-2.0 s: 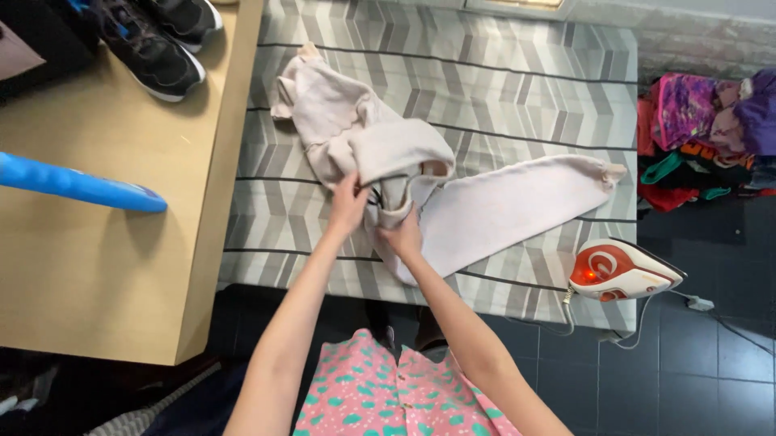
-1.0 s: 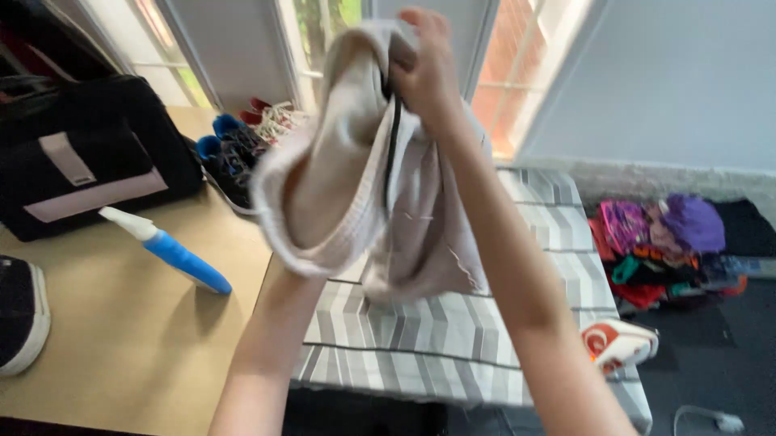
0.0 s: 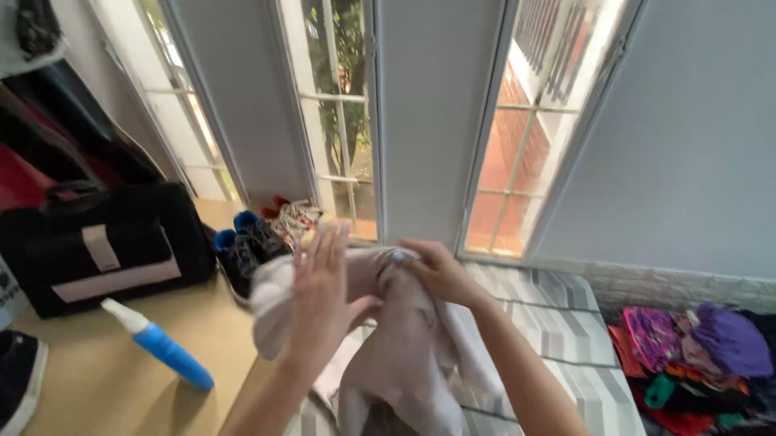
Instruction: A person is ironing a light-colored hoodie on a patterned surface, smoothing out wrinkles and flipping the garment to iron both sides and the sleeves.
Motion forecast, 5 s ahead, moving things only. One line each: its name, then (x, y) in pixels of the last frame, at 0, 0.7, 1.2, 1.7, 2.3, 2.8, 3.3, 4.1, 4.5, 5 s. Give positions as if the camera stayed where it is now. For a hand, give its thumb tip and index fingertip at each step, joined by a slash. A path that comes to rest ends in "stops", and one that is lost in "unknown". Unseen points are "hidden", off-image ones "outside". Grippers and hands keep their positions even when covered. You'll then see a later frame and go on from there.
light-colored hoodie: (390, 333) (349, 246) (360, 276) (376, 346) (373, 407) (370, 408) (379, 395) (384, 397) (371, 401) (371, 401)
left hand: (377, 301)/(357, 239) (326, 128)/(322, 126) (303, 241)/(313, 216) (320, 328)/(332, 310) outside (418, 401)/(418, 395) (433, 404)/(425, 398) outside outside/(455, 408) outside
right hand: (399, 251)/(390, 253) (454, 254)/(451, 232) (517, 257)/(513, 248) (530, 313)/(528, 308) outside outside (554, 379)/(569, 382) (573, 380)/(594, 375) (492, 413)/(504, 397) (498, 427)/(508, 407)

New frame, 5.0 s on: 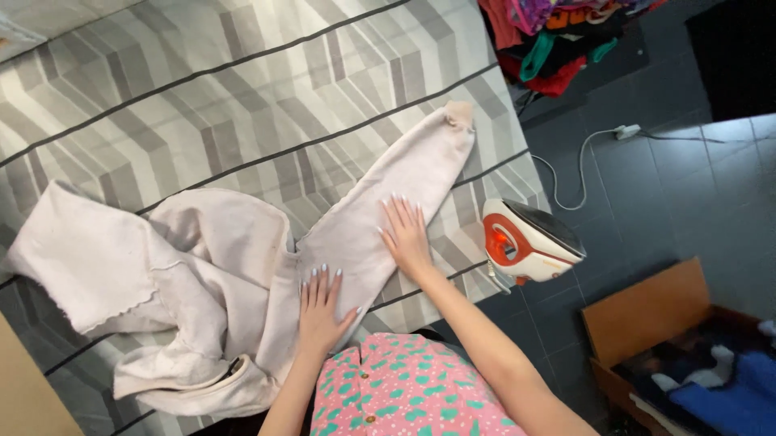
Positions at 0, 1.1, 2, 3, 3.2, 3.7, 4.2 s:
red and white iron: (529, 242) (348, 321) (319, 310) (360, 257) (363, 270) (365, 269) (409, 216)
left hand: (360, 309)/(341, 272) (335, 347)/(300, 303) (334, 360)/(293, 309) (334, 353)/(294, 305) (318, 330)/(291, 303) (317, 289)/(299, 267) (318, 287)/(299, 267)
right hand: (380, 231)/(383, 203) (352, 325)/(360, 323) (299, 304)/(317, 298) (342, 244)/(358, 245) (352, 261)/(365, 256) (360, 264)/(372, 256) (398, 204)/(409, 207)

